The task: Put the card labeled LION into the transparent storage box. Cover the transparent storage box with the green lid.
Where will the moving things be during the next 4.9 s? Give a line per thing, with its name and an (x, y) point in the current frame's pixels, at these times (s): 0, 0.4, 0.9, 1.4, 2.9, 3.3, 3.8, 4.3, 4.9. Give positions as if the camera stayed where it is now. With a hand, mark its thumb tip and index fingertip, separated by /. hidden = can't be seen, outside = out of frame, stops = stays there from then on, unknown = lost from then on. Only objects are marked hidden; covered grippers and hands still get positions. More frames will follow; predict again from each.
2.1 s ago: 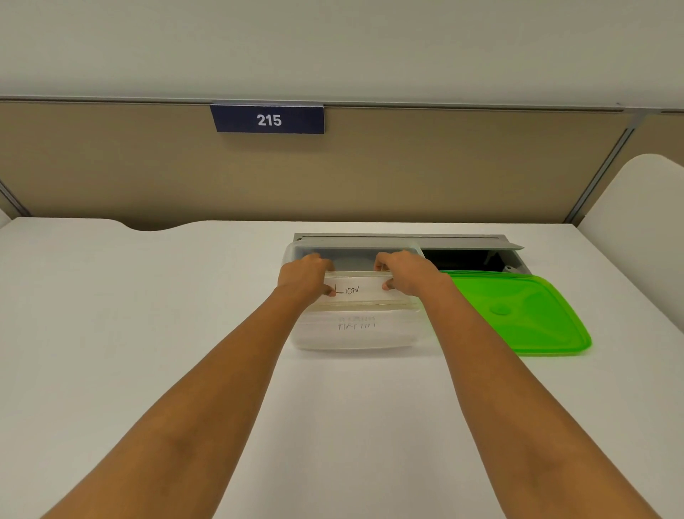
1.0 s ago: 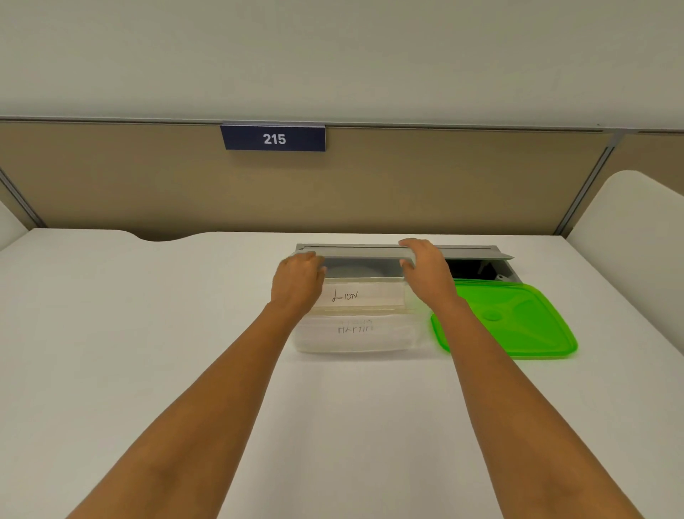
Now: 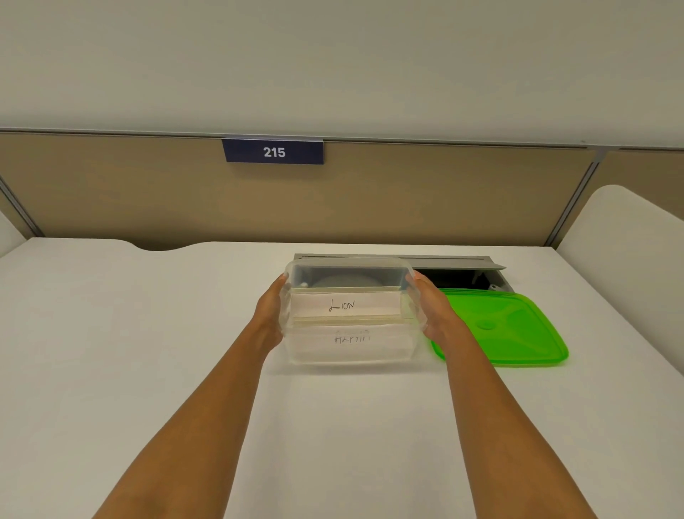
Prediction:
white card labeled LION: (346, 305) (330, 315) (288, 378) (253, 428) (247, 436) stops
transparent storage box: (352, 316) (336, 326) (295, 392) (258, 446) (241, 468) stops
green plastic lid: (495, 326) (495, 326) (495, 326) (495, 326) (495, 326) (495, 326) (495, 326) (487, 327) (486, 307)
left hand: (288, 276)/(302, 281) (262, 279)/(273, 283) (207, 334)/(231, 332) (165, 383)/(188, 371) (128, 380)/(149, 361) (256, 302)/(268, 282) (395, 298)/(398, 285) (429, 301)/(418, 290) (419, 280)/(425, 278)
right hand: (409, 274)/(399, 272) (402, 282)/(391, 279) (386, 343)/(381, 328) (356, 388)/(351, 370) (360, 385)/(360, 367) (460, 327)/(452, 317) (542, 308)/(536, 304) (538, 312)/(544, 307) (553, 287)/(545, 282)

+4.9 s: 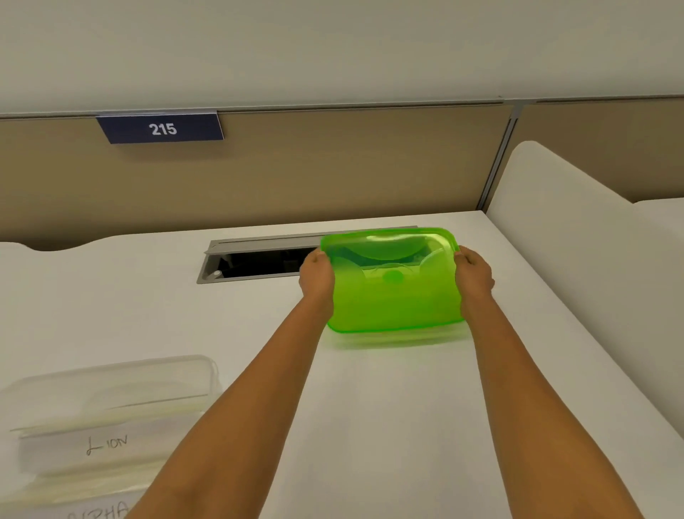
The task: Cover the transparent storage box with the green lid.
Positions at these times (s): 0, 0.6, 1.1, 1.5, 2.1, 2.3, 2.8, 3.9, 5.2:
green plastic lid: (393, 279) (312, 292) (120, 398) (40, 451) (88, 454) (91, 444) (97, 440) (120, 423) (120, 421)
left hand: (321, 258)/(331, 256) (195, 242)/(198, 230) outside outside outside outside outside/(11, 382) outside/(13, 375) (7, 376)/(8, 393)
right hand: (459, 253)/(456, 248) (457, 253)/(436, 265) (257, 348)/(260, 324) (184, 396)/(204, 353) (197, 403)/(211, 363) (200, 395)/(208, 358) (213, 360)/(201, 389) (214, 344)/(241, 357) (209, 344)/(232, 360)

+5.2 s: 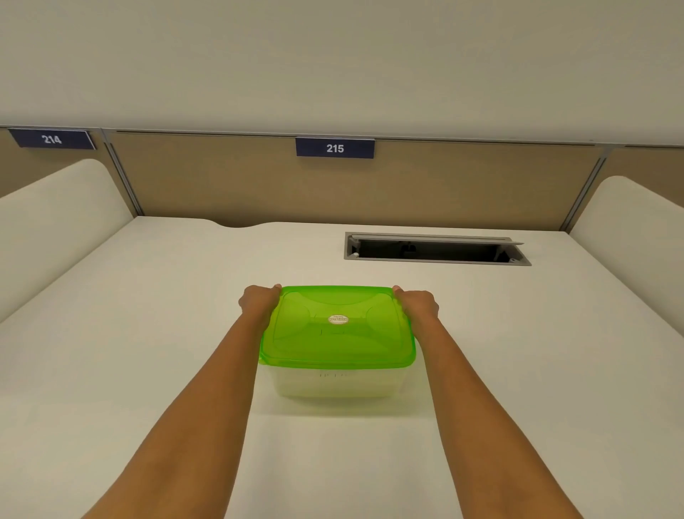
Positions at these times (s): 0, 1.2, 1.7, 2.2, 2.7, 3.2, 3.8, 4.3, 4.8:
left hand: (279, 286)/(268, 300) (271, 344)/(263, 352) (270, 348)/(259, 351) (270, 345)/(265, 351) (265, 314)/(272, 323) (286, 287)/(270, 303) (282, 286)/(281, 307) (269, 298)/(279, 320) (278, 345)/(267, 322)
right hand: (395, 285)/(400, 303) (403, 358)/(409, 356) (405, 357)/(411, 358) (403, 359)/(406, 360) (401, 312)/(406, 322) (399, 289)/(412, 310) (398, 287)/(407, 310) (392, 309)/(408, 304) (403, 343)/(408, 336)

